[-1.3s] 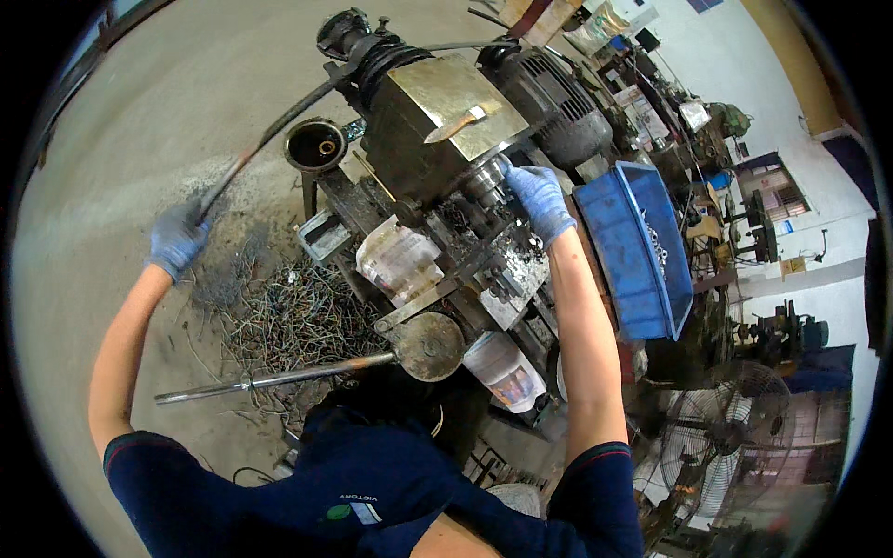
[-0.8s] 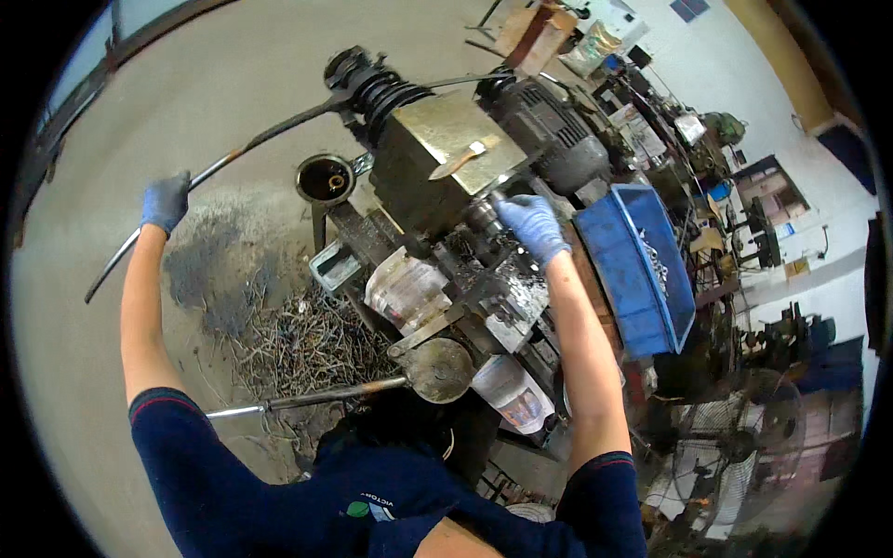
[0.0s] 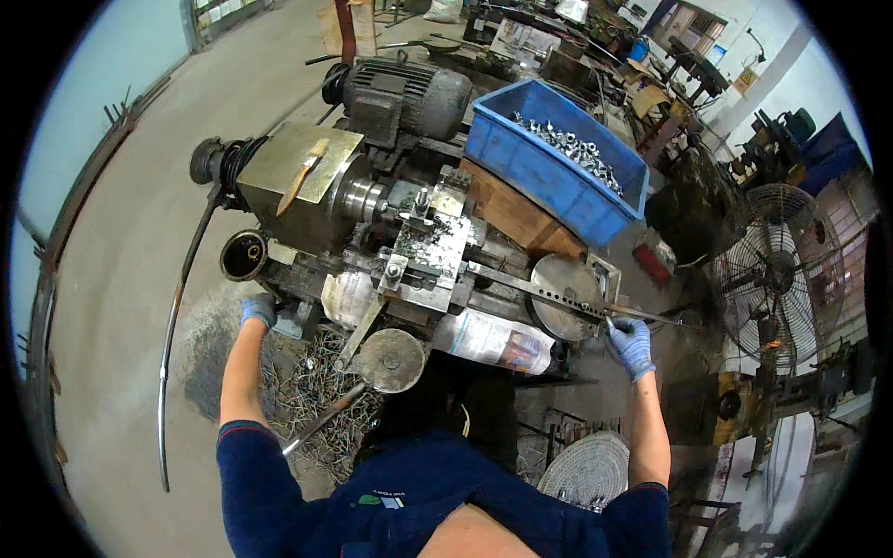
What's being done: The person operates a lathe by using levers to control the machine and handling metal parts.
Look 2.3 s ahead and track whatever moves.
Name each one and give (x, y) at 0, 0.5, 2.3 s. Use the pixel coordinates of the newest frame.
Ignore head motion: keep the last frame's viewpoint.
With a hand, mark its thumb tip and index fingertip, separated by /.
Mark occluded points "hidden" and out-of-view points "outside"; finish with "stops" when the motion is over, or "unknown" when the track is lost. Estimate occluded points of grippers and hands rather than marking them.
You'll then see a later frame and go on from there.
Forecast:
left hand: (279, 310)/(272, 308) (282, 372)/(278, 362) (276, 318)/(267, 306)
right hand: (605, 322)/(609, 324) (630, 329)/(644, 317) (591, 373)/(610, 368)

